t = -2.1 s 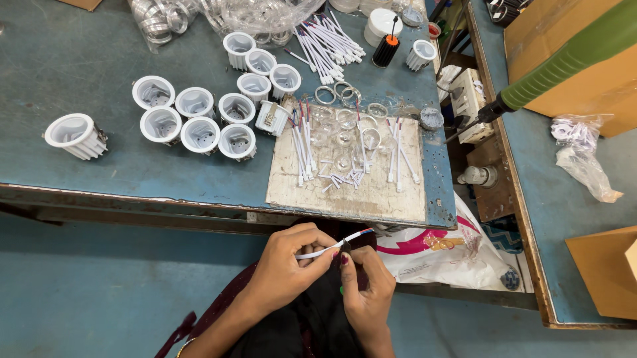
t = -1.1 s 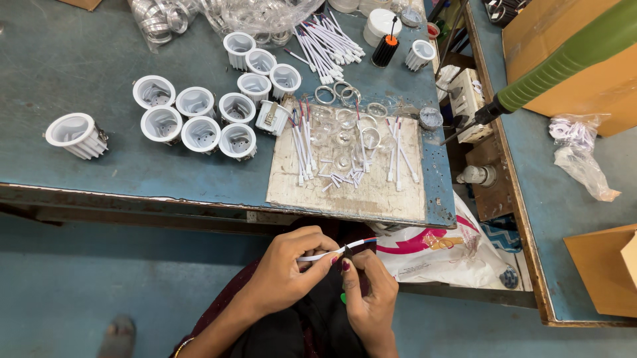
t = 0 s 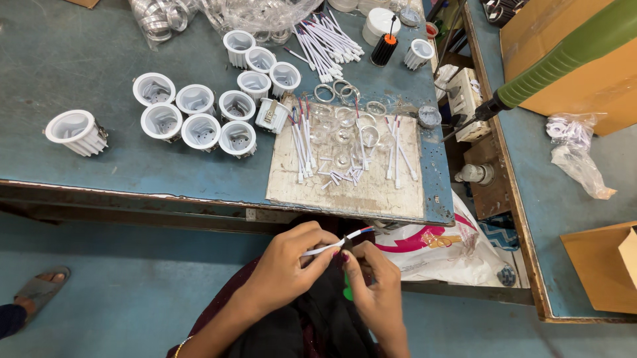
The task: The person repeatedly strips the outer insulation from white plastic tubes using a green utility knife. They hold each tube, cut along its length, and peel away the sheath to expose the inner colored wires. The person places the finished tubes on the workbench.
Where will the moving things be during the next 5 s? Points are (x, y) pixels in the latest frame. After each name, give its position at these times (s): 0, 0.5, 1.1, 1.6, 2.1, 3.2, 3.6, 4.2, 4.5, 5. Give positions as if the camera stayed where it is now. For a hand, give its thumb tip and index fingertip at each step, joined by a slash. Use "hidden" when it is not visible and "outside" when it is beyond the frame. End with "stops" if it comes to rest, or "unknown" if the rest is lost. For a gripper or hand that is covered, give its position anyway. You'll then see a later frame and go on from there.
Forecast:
green utility knife: (347, 272) (346, 270) (346, 269) (346, 267) (343, 275) (378, 216) (369, 174) stops
white cable with colored wires: (329, 247) (333, 243) (337, 243) (339, 243) (337, 251) (324, 232) (324, 222) (348, 240) (349, 243) (332, 226)
left hand: (335, 253)/(334, 246) (335, 249)/(340, 237) (335, 250)/(340, 237) (335, 245)/(337, 240) (334, 253)/(336, 254) (319, 233)/(327, 242) (320, 228)/(330, 227) (339, 242)/(344, 237) (341, 243)/(334, 236) (327, 237)/(333, 234)
right hand: (346, 257)/(349, 264) (346, 254)/(346, 260) (346, 254)/(347, 259) (346, 251)/(346, 257) (346, 257)/(345, 265) (382, 197)/(377, 205) (365, 213)/(370, 202) (345, 240)/(350, 223) (346, 241)/(347, 231) (355, 232)/(360, 222)

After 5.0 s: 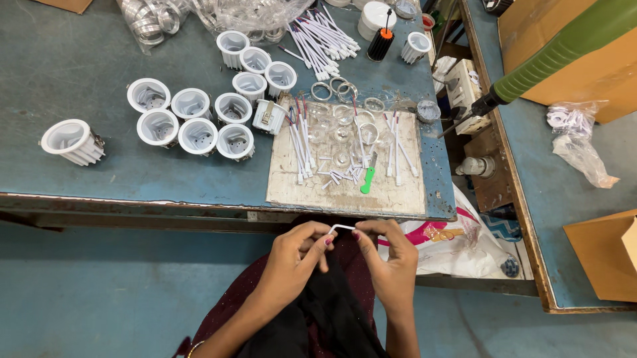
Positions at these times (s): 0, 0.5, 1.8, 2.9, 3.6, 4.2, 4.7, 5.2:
green utility knife: (369, 174) (369, 174) (369, 174) (368, 243) (355, 275) (355, 281) (357, 283) (349, 292)
white cable with colored wires: (333, 229) (337, 242) (338, 240) (330, 235) (341, 256) (343, 260) (345, 261) (341, 269)
left hand: (328, 240)/(334, 237) (331, 247)/(341, 244) (331, 246)/(341, 241) (324, 238)/(333, 238) (336, 261)/(344, 256) (337, 264)/(346, 261) (339, 265)/(348, 262) (336, 272)/(339, 268)
right hand: (357, 234)/(361, 224) (339, 244)/(346, 221) (337, 245)/(338, 233) (376, 229)/(363, 228) (358, 267)/(359, 265) (359, 273)/(360, 271) (361, 275)/(363, 273) (356, 282)/(357, 280)

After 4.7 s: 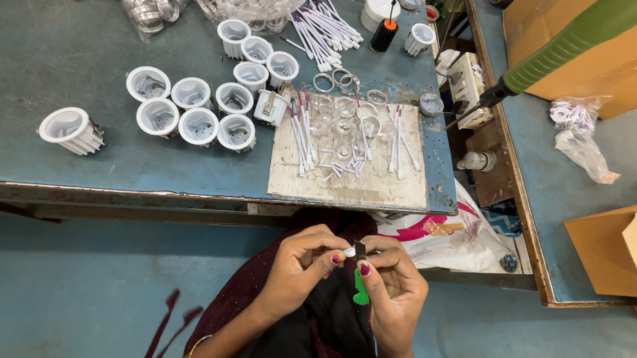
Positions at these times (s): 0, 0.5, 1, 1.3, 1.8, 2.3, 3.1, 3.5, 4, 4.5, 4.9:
green utility knife: (360, 274) (352, 282) (348, 277) (346, 278) (348, 282) (378, 183) (374, 179) stops
white cable with colored wires: (347, 253) (344, 261) (339, 260) (336, 262) (331, 267) (321, 252) (342, 243) (339, 248) (337, 261) (337, 273) (337, 264)
left hand: (341, 257)/(350, 254) (339, 263)/(342, 260) (329, 262)/(335, 257) (325, 264)/(331, 259) (318, 273)/(323, 264) (314, 251)/(326, 248) (339, 249)/(342, 245) (330, 251)/(337, 246) (329, 262)/(341, 254) (336, 274)/(342, 268) (331, 267)/(336, 261)
right hand: (364, 266)/(366, 265) (359, 274)/(360, 272) (353, 271)/(356, 270) (350, 271)/(353, 272) (347, 274)/(351, 274) (382, 171)/(382, 172) (351, 239)/(349, 226) (352, 254)/(346, 241) (353, 267)/(346, 256) (348, 264)/(352, 262) (350, 269)/(343, 258)

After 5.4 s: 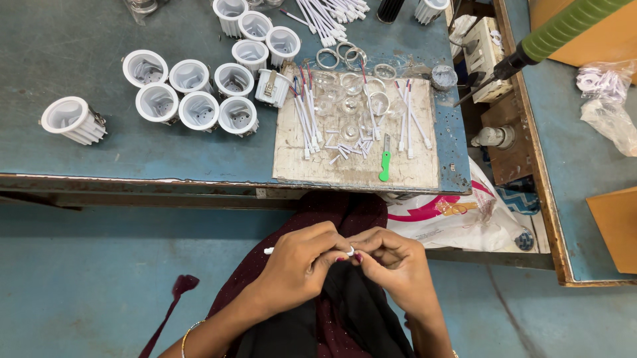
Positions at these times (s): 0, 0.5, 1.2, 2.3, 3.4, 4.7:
white cable with colored wires: (341, 253) (334, 257) (332, 249) (315, 240) (349, 180) (332, 117)
left hand: (342, 256)/(345, 249) (341, 260)/(343, 254) (337, 253)/(336, 247) (313, 241)/(320, 244) (327, 120)/(337, 119) (384, 40)/(356, 59)
right hand: (359, 257)/(354, 251) (353, 256)/(351, 255) (350, 252)/(347, 248) (379, 183)/(378, 180) (358, 220)/(353, 232) (443, 147)/(428, 158)

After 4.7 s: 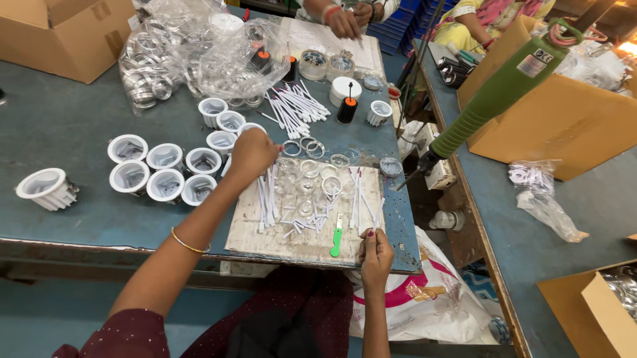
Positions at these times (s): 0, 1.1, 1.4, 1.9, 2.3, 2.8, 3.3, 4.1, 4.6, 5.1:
green utility knife: (337, 237) (337, 237) (337, 237) (337, 237) (337, 237) (335, 233) (337, 237) (354, 233) (372, 291) (366, 295)
white cable with colored wires: (271, 194) (258, 192) stops
white cable with colored wires: (359, 201) (359, 201) (359, 201) (366, 195) (302, 255) (295, 278) (293, 301) stops
white cable with colored wires: (354, 200) (313, 199) stops
left hand: (302, 135)/(280, 148) (240, 202)/(239, 199) (238, 200)/(238, 196) (231, 202)/(232, 195) (277, 237)/(294, 233) (284, 276)/(296, 274) (294, 302)/(293, 293) (298, 306)/(297, 303) (300, 307)/(298, 306) (294, 306)/(291, 304)
right hand: (371, 224)/(360, 234) (318, 194)/(322, 201) (339, 210)/(349, 215) (351, 208)/(352, 213) (300, 282)/(297, 283) (332, 238)/(345, 239) (330, 238)/(347, 240) (344, 239)/(347, 243) (359, 289)/(358, 286) (352, 290)/(346, 293)

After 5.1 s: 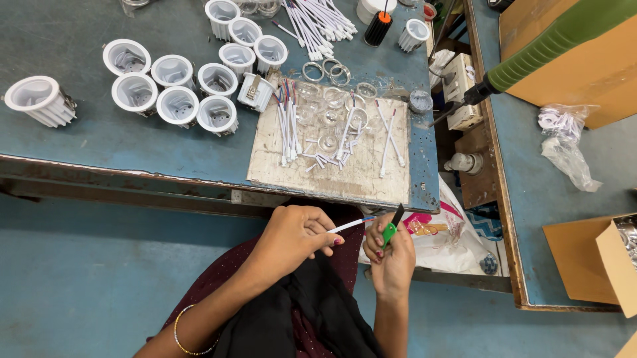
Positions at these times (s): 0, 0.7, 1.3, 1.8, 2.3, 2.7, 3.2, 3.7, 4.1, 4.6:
green utility knife: (390, 230) (369, 201) (377, 220) (375, 255) (357, 260) (351, 244) (342, 253) (343, 256) (340, 256) (340, 264)
white cable with colored wires: (331, 232) (322, 223) (331, 232) (327, 230) (324, 233) (324, 234) (322, 235) (325, 236) (321, 236) (323, 247)
left hand: (339, 238)/(334, 237) (330, 229)/(326, 227) (332, 236)/(335, 236) (327, 233)/(329, 235) (329, 234)/(331, 236) (330, 235)/(329, 236) (332, 236)/(332, 238) (332, 236)/(333, 238) (330, 237)/(331, 241) (333, 249)/(333, 252)
right hand: (387, 226)/(383, 229) (375, 200)/(366, 188) (365, 218)/(354, 218) (383, 250)/(368, 249) (361, 256)/(339, 244) (354, 246)/(354, 240) (344, 249)/(348, 247) (345, 249)/(350, 249) (342, 249)/(347, 248) (342, 256)/(347, 258)

